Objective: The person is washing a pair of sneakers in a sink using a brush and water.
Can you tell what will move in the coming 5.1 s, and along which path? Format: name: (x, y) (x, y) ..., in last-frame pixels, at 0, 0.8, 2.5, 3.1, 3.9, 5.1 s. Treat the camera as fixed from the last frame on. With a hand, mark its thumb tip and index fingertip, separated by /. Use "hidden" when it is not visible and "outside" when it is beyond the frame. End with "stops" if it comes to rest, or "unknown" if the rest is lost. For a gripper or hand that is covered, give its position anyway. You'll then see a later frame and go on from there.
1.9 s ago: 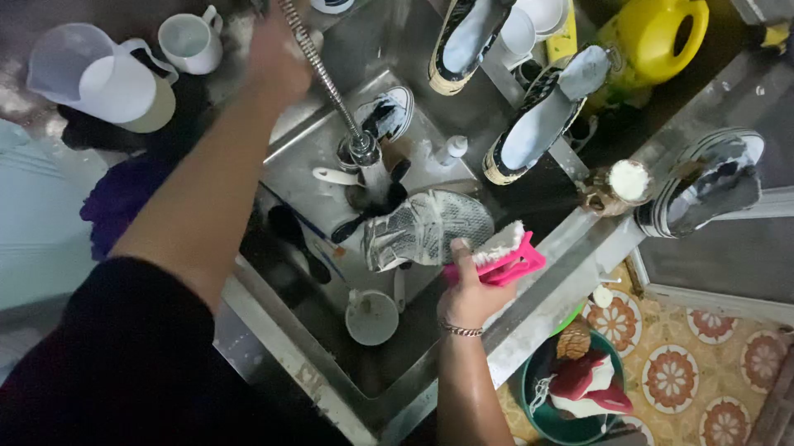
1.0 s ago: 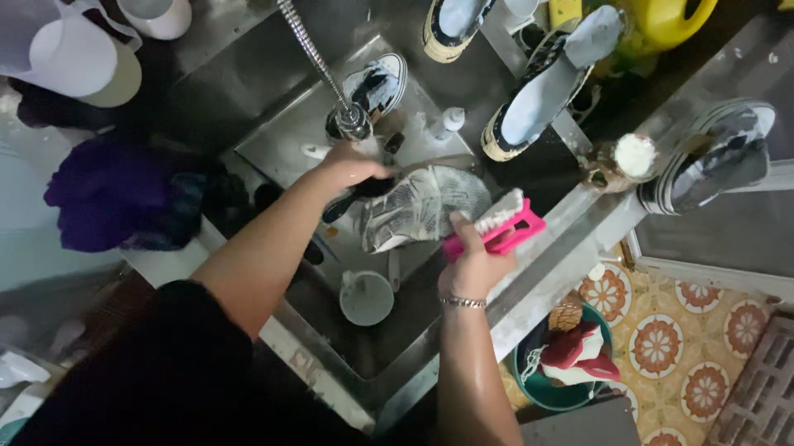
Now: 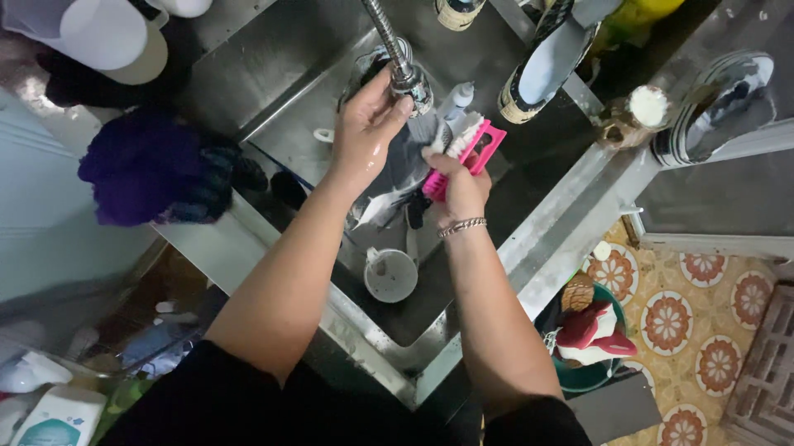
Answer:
gray sneaker with dark stripes: (399, 167) (419, 132) (454, 164) (395, 223) (381, 332) (371, 335)
pink scrub brush: (468, 152) (497, 138) (568, 182) (505, 203) (442, 294) (416, 323)
flexible chrome faucet sprayer: (409, 84) (402, 88) (375, 93) (375, 93) hidden hidden
right hand: (432, 157)/(445, 140) (463, 127)/(473, 117) (562, 167)/(549, 147) (488, 195)/(485, 191) (423, 317)/(435, 302) (399, 345)/(407, 321)

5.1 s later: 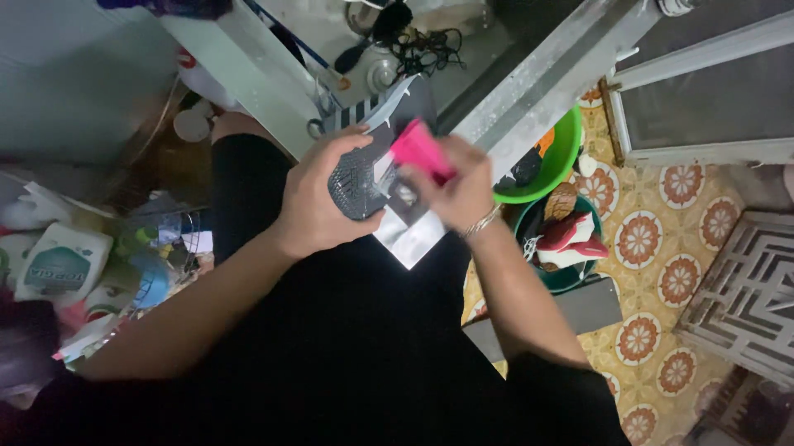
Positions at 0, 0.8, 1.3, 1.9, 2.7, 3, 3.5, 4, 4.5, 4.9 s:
gray sneaker with dark stripes: (378, 146) (377, 143) (377, 143) (366, 133) (358, 137) (352, 139) (367, 133) (360, 126) (353, 134) (324, 129)
pink scrub brush: (421, 151) (430, 146) (436, 157) (397, 131) (395, 127) (398, 119) (398, 146) (470, 43) stops
left hand: (382, 207)/(365, 136) (380, 210)/(361, 135) (380, 207)/(360, 132) (377, 200)/(357, 116) (376, 200)/(354, 110) (376, 199)/(353, 109) (372, 200)/(355, 112) (343, 218)/(359, 198) (335, 197)/(334, 178) (279, 163)/(291, 166)
right hand: (403, 173)/(411, 149) (407, 169)/(423, 148) (407, 178)/(423, 173) (381, 149)/(395, 129) (371, 161)/(379, 130) (371, 151)/(382, 118) (385, 164)/(398, 132) (396, 118)/(422, 84) (373, 133)/(370, 98) (302, 151)/(293, 116)

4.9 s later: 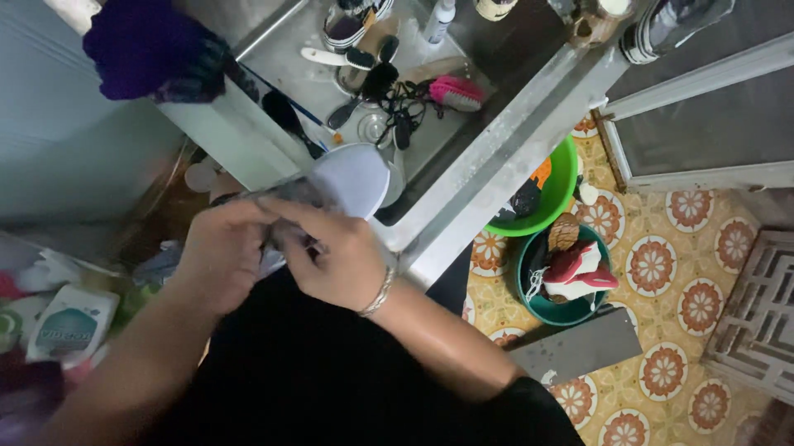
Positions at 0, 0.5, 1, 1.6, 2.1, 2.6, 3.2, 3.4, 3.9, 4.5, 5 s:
gray sneaker with dark stripes: (316, 198) (289, 161) (311, 140) (306, 119) (306, 128) (301, 140) (305, 135) (305, 133) (323, 132) (332, 155) (337, 159)
black long-handled brush: (368, 90) (368, 90) (384, 94) (379, 177) (381, 174) (485, 109) (645, 12) (640, 14) (669, 32) (368, 153) (402, 120)
left hand: (276, 230)/(288, 231) (223, 184)/(253, 175) (256, 149)/(298, 140) (256, 106)/(296, 93) (253, 96)/(294, 85) (253, 95)/(290, 89) (251, 82)/(282, 83) (255, 84)/(285, 92) (262, 82)/(300, 89) (275, 112)/(339, 114) (273, 117)/(348, 117)
right hand: (294, 224)/(285, 195) (389, 127)/(391, 131) (363, 138)/(380, 137) (409, 170)/(413, 168) (417, 172)/(414, 164) (497, 146)/(497, 122) (635, 40)/(641, 39) (625, 40)/(633, 27) (638, 76)/(635, 62) (390, 175)/(400, 165) (412, 155)/(419, 144)

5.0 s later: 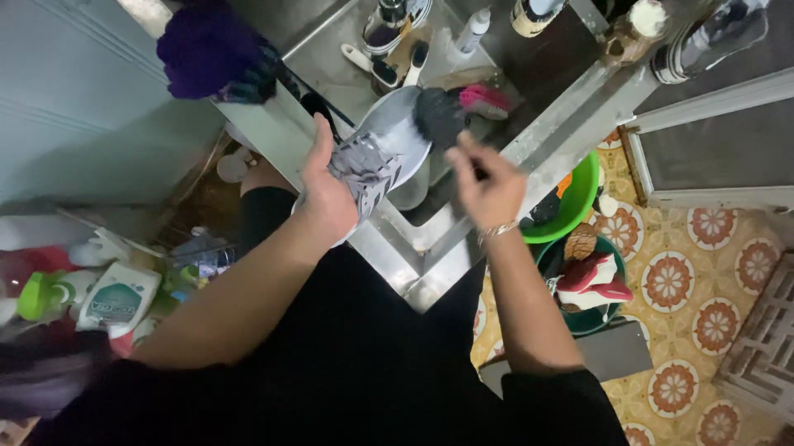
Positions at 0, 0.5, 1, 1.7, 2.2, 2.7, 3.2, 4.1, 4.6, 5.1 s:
gray sneaker with dark stripes: (372, 159) (370, 155) (373, 157) (371, 149) (370, 151) (374, 145) (368, 142) (368, 143) (379, 165) (375, 180)
black long-handled brush: (447, 126) (393, 160) (457, 127) (448, 127) (397, 189) (448, 141) (417, 160) (394, 194) (441, 143) (425, 193)
left hand: (315, 114)/(385, 118) (308, 111)/(382, 119) (310, 114)/(380, 119) (308, 111)/(379, 121) (310, 109)/(384, 112) (309, 108)/(380, 111) (310, 104)/(382, 106) (310, 104)/(383, 106) (327, 114)/(389, 127) (426, 230)/(433, 204)
right hand: (445, 159)/(453, 148) (416, 180)/(424, 174) (453, 162)/(458, 155) (447, 164)/(454, 155) (416, 208)/(423, 200) (445, 178)/(446, 186) (423, 190)/(428, 190) (411, 211)/(418, 198) (435, 182)/(440, 171) (457, 214)/(463, 205)

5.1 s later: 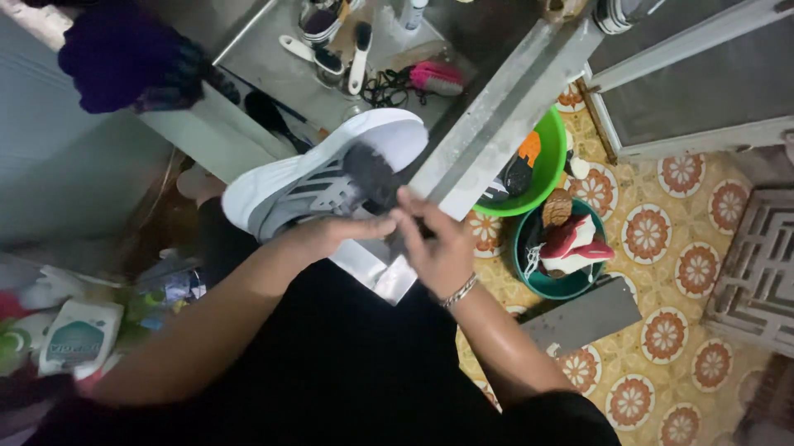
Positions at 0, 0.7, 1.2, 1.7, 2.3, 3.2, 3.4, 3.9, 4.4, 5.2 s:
gray sneaker with dark stripes: (323, 177) (330, 206) (337, 208) (343, 206) (346, 205) (343, 204) (338, 205) (336, 184) (297, 147) (309, 150)
black long-handled brush: (378, 182) (391, 210) (404, 187) (381, 219) (344, 241) (411, 185) (440, 176) (411, 182) (372, 175) (421, 99)
left hand: (382, 220)/(390, 192) (395, 269)/(387, 225) (391, 260)/(395, 222) (402, 270)/(405, 231) (406, 267)/(403, 221) (404, 271)/(407, 208) (396, 259)/(400, 208) (396, 250)/(398, 207) (244, 132)/(289, 114) (247, 128)/(313, 112)
right hand: (414, 198)/(419, 188) (415, 227)/(420, 216) (428, 204)/(435, 188) (402, 235)/(402, 216) (390, 239)/(390, 223) (434, 202)/(442, 187) (430, 208)/(438, 198) (431, 204)/(439, 190) (394, 173)/(382, 163) (431, 151)/(430, 106)

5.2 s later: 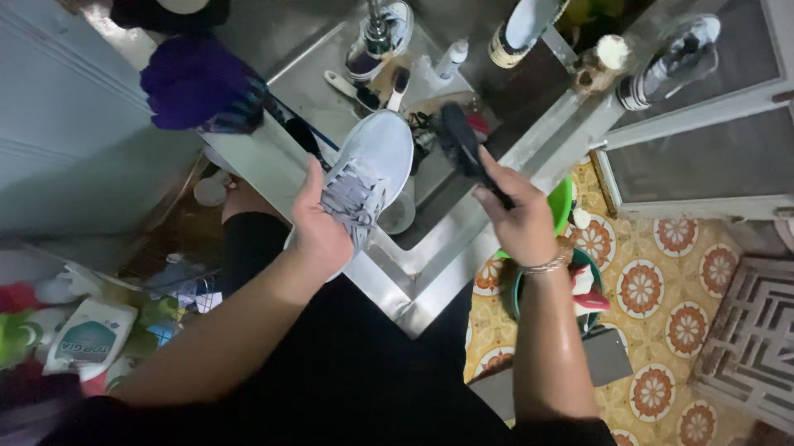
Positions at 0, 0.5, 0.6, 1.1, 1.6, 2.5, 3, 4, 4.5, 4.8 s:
gray sneaker with dark stripes: (360, 183) (367, 192) (367, 191) (369, 192) (374, 185) (367, 188) (372, 188) (375, 196) stops
black long-handled brush: (468, 151) (425, 165) (393, 181) (411, 189) (357, 231) (391, 197) (395, 212) (430, 179) (392, 198) (401, 190)
left hand: (309, 157)/(367, 149) (306, 154)/(376, 156) (305, 155)/(377, 157) (292, 158)/(379, 156) (285, 165)/(382, 174) (282, 159)/(376, 156) (285, 159)/(386, 162) (308, 150)/(383, 162) (323, 148)/(391, 164) (329, 147)/(391, 163)
right hand: (470, 198)/(475, 158) (420, 199)/(427, 180) (410, 211)/(415, 192) (417, 218)/(419, 201) (395, 243)/(399, 224) (407, 233)/(410, 215) (416, 228)/(418, 211) (436, 205)/(439, 188) (423, 217)/(427, 200) (428, 213)/(431, 197)

